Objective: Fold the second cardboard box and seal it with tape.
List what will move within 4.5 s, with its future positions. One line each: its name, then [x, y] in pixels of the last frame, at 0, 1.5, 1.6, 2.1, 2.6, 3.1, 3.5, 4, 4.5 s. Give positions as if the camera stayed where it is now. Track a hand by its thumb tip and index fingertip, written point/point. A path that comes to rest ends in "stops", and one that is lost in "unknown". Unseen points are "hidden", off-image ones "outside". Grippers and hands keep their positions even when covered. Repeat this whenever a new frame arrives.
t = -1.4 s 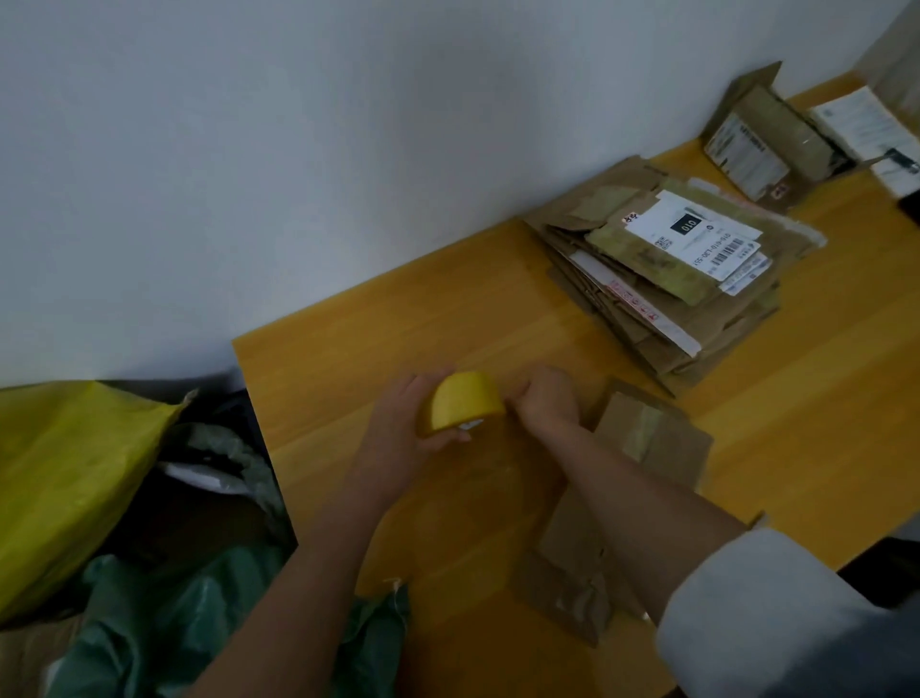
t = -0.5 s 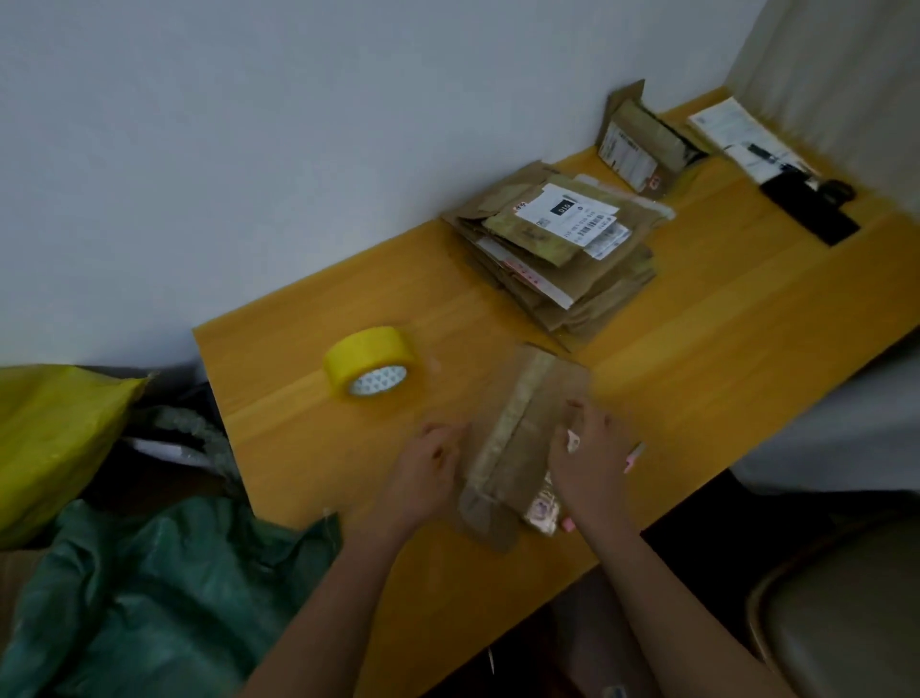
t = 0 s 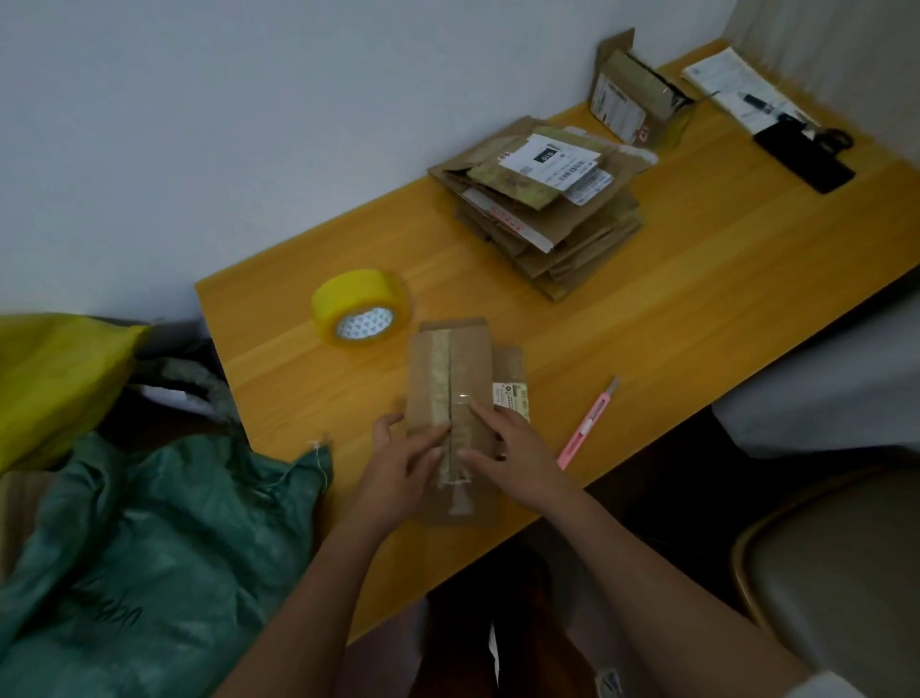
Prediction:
small brown cardboard box: [454, 406] [454, 408] [453, 407] [452, 410] [437, 402] [429, 409] [426, 413] [435, 399] [444, 393]
left hand: [434, 449]/[446, 422] [456, 481]/[449, 427] [450, 484]/[449, 430] [432, 487]/[442, 436] [442, 480]/[394, 410] [416, 464]/[378, 406] [404, 468]/[376, 408] [387, 415]/[357, 391] [397, 398]/[391, 408]
right hand: [456, 446]/[468, 396] [455, 484]/[474, 411] [459, 483]/[473, 410] [454, 486]/[473, 413] [455, 474]/[475, 402] [430, 435]/[496, 374] [419, 397]/[462, 343] [472, 337]/[481, 328] [491, 338]/[494, 360]

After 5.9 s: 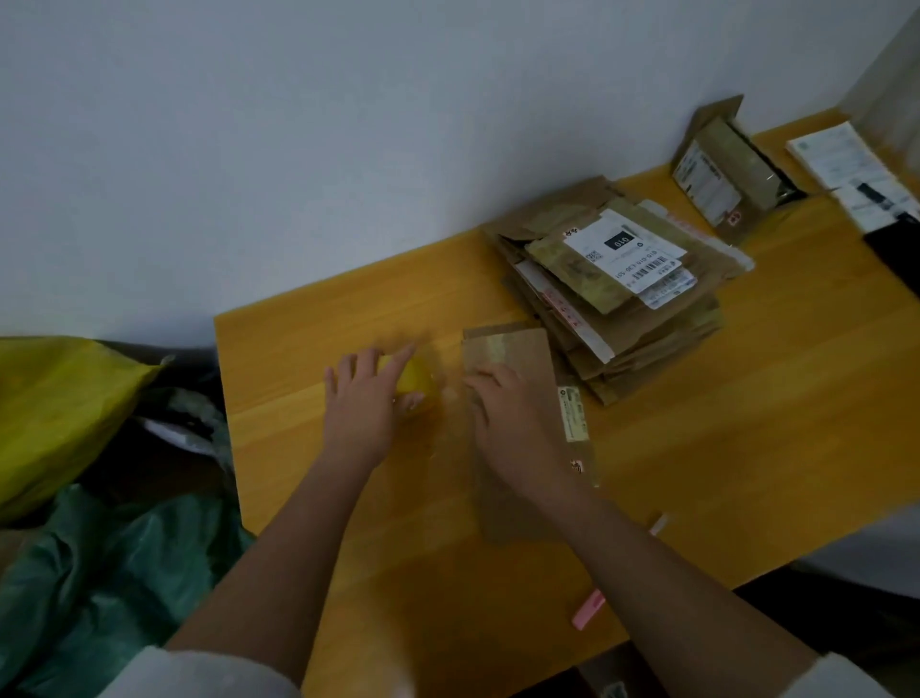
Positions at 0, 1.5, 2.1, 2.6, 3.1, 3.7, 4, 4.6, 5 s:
yellow tape roll: [398, 380] [362, 462] [413, 536] [447, 538] [398, 549] [367, 518] [377, 489] [373, 498] [378, 483]
left hand: [419, 388]/[409, 343] [352, 474]/[359, 421] [431, 545]/[422, 521] [471, 550]/[489, 513] [487, 495]/[474, 486] [467, 471]/[451, 466] [467, 455]/[457, 455] [465, 461]/[446, 459] [468, 456]/[445, 450]
right hand: [482, 406]/[462, 371] [435, 432]/[437, 437] [478, 528]/[483, 541] [561, 523]/[557, 525] [586, 486]/[585, 478] [566, 476]/[565, 467] [566, 469]/[562, 467] [555, 473]/[556, 467] [552, 472]/[552, 471]

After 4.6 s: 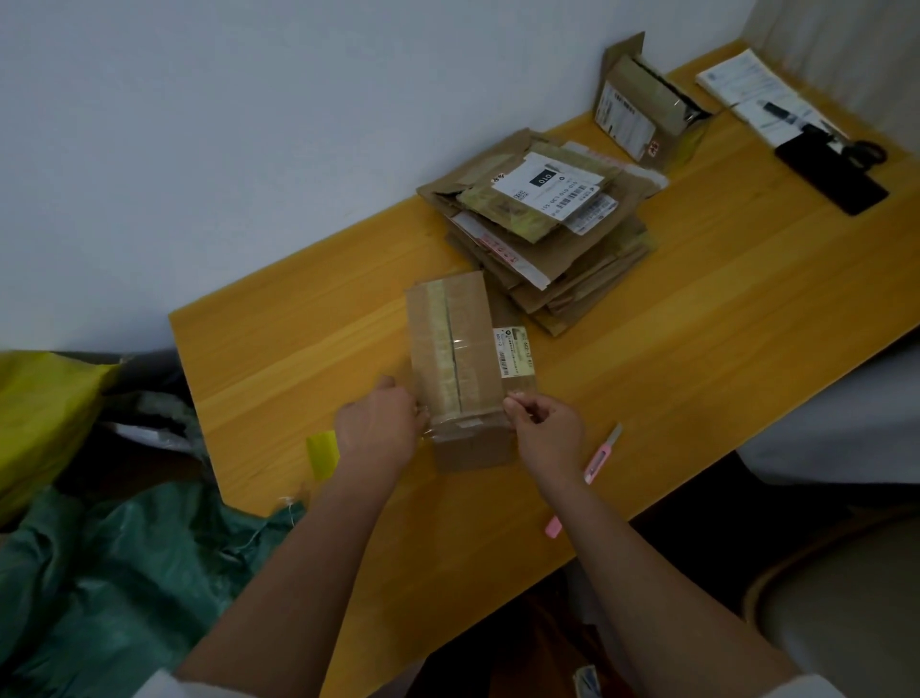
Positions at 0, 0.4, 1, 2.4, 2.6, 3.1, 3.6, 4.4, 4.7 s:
yellow tape roll: [342, 452] [347, 439] [347, 437] [381, 431] [362, 440] [367, 479] [363, 445] [342, 466] [339, 476]
left hand: [423, 401]/[408, 405] [428, 398]/[406, 398] [427, 395]/[408, 396] [411, 435]/[407, 377] [397, 445]/[395, 386] [398, 427]/[378, 430] [395, 415]/[370, 409] [382, 426]/[371, 422] [382, 426]/[373, 425]
right hand: [509, 398]/[510, 392] [508, 400]/[509, 401] [510, 395]/[532, 397] [502, 479]/[473, 407] [508, 475]/[476, 404] [492, 455]/[455, 386] [460, 451]/[454, 383] [463, 464]/[418, 398] [520, 461]/[495, 406]

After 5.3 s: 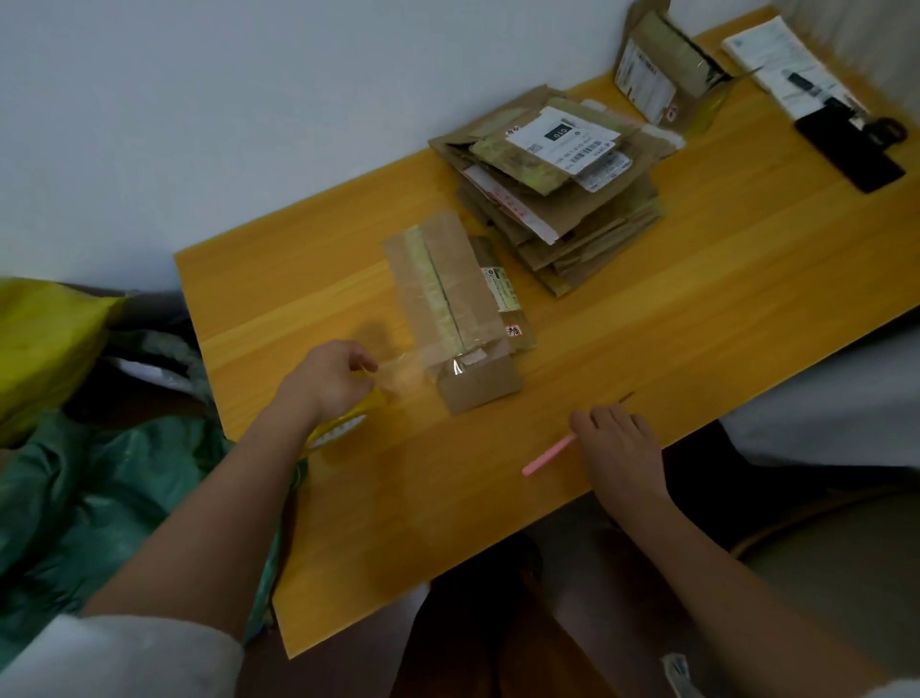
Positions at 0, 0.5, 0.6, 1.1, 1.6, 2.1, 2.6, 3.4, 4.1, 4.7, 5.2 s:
yellow tape roll: [333, 419] [337, 419] [334, 418] [330, 414] [321, 422] [320, 423] [316, 426] [312, 430] [303, 357] [273, 292] [305, 295]
pink utility knife: [569, 439] [447, 417] [421, 416] [412, 435] [417, 493] [417, 377] [477, 410] [465, 425] stops
left hand: [370, 377]/[375, 369] [372, 366]/[372, 372] [370, 362]/[369, 371] [360, 358]/[354, 377] [346, 365]/[347, 376] [348, 368]/[348, 377] [335, 368]/[334, 379] [339, 387]/[337, 382] [263, 374]/[254, 319] [249, 284]/[261, 233] [291, 286]/[300, 251]
right hand: [592, 451]/[588, 438] [437, 392]/[437, 376] [411, 391]/[412, 376] [399, 418]/[408, 427] [412, 472]/[411, 460] [408, 379]/[417, 364] [473, 433]/[480, 400] [341, 392]/[346, 406] [357, 335]/[353, 352] [339, 285]/[338, 301] [359, 294]/[371, 286]

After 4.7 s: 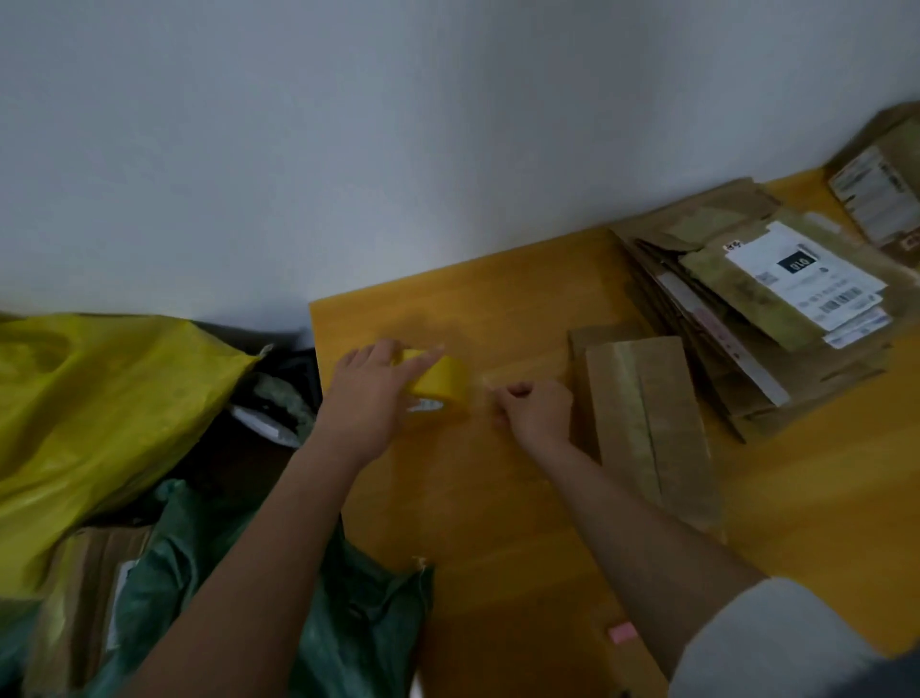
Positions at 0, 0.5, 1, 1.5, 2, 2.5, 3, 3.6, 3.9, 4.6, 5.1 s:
yellow tape roll: [420, 380] [449, 385] [440, 381] [429, 383] stops
small brown cardboard box: [650, 435] [650, 435] [650, 435] [642, 430] [632, 432] [634, 432] [631, 433] [630, 429] [630, 429] [627, 429] [645, 432]
left hand: [413, 386]/[437, 333] [461, 399]/[475, 359] [453, 405]/[469, 361] [636, 520]/[598, 480] [609, 492]/[593, 488] [614, 501]/[574, 507] [605, 504]/[571, 512] [611, 497]/[563, 489] [609, 496]/[566, 493] [595, 497]/[585, 507] [617, 498]/[622, 510]
right hand: [494, 386]/[494, 409] [509, 395]/[519, 384] [598, 398]/[604, 376] [687, 500]/[706, 472] [675, 497]/[682, 480] [679, 492]/[680, 479] [680, 492]/[682, 479] [679, 494]/[683, 479] [676, 493]/[684, 477] [693, 499]/[685, 475] [740, 516]/[743, 496]

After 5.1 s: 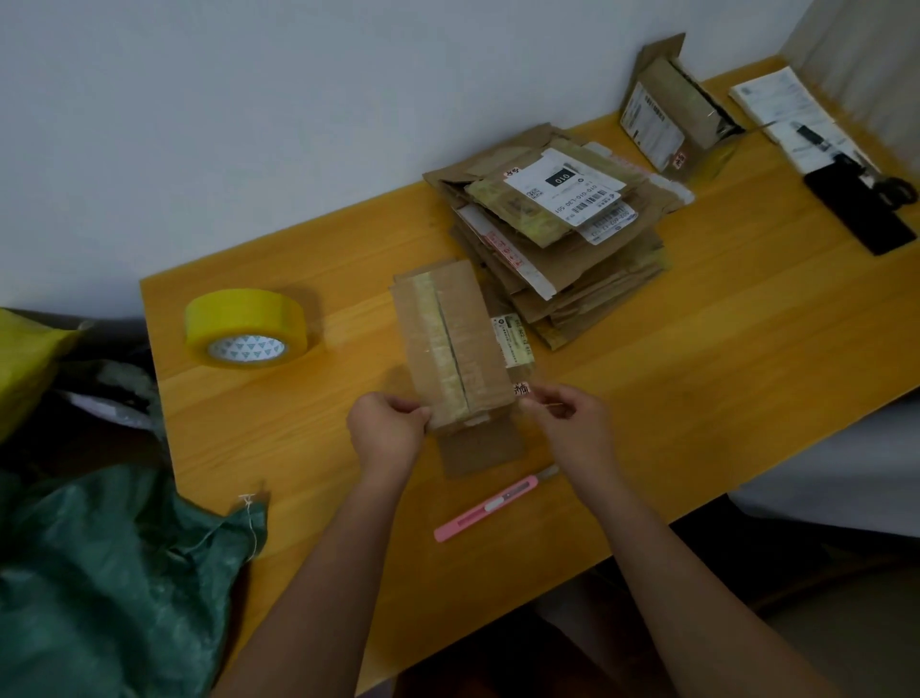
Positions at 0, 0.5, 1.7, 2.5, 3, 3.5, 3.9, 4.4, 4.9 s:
small brown cardboard box: [453, 345] [454, 344] [456, 344] [442, 338] [422, 374] [459, 413] [462, 365] [426, 324] [430, 340]
left hand: [429, 407]/[423, 412] [462, 426]/[438, 401] [439, 427]/[428, 390] [407, 378]/[395, 384] [332, 344]/[338, 330] [394, 309]/[423, 312] [412, 252]/[428, 199] [388, 343]/[378, 329] [400, 386]/[399, 352]
right hand: [525, 399]/[527, 381] [479, 410]/[501, 379] [502, 389]/[505, 390] [472, 397]/[481, 394] [475, 328]/[501, 212] [514, 388]/[498, 339] [511, 373]/[511, 347] [459, 328]/[469, 333] [471, 358]/[477, 333]

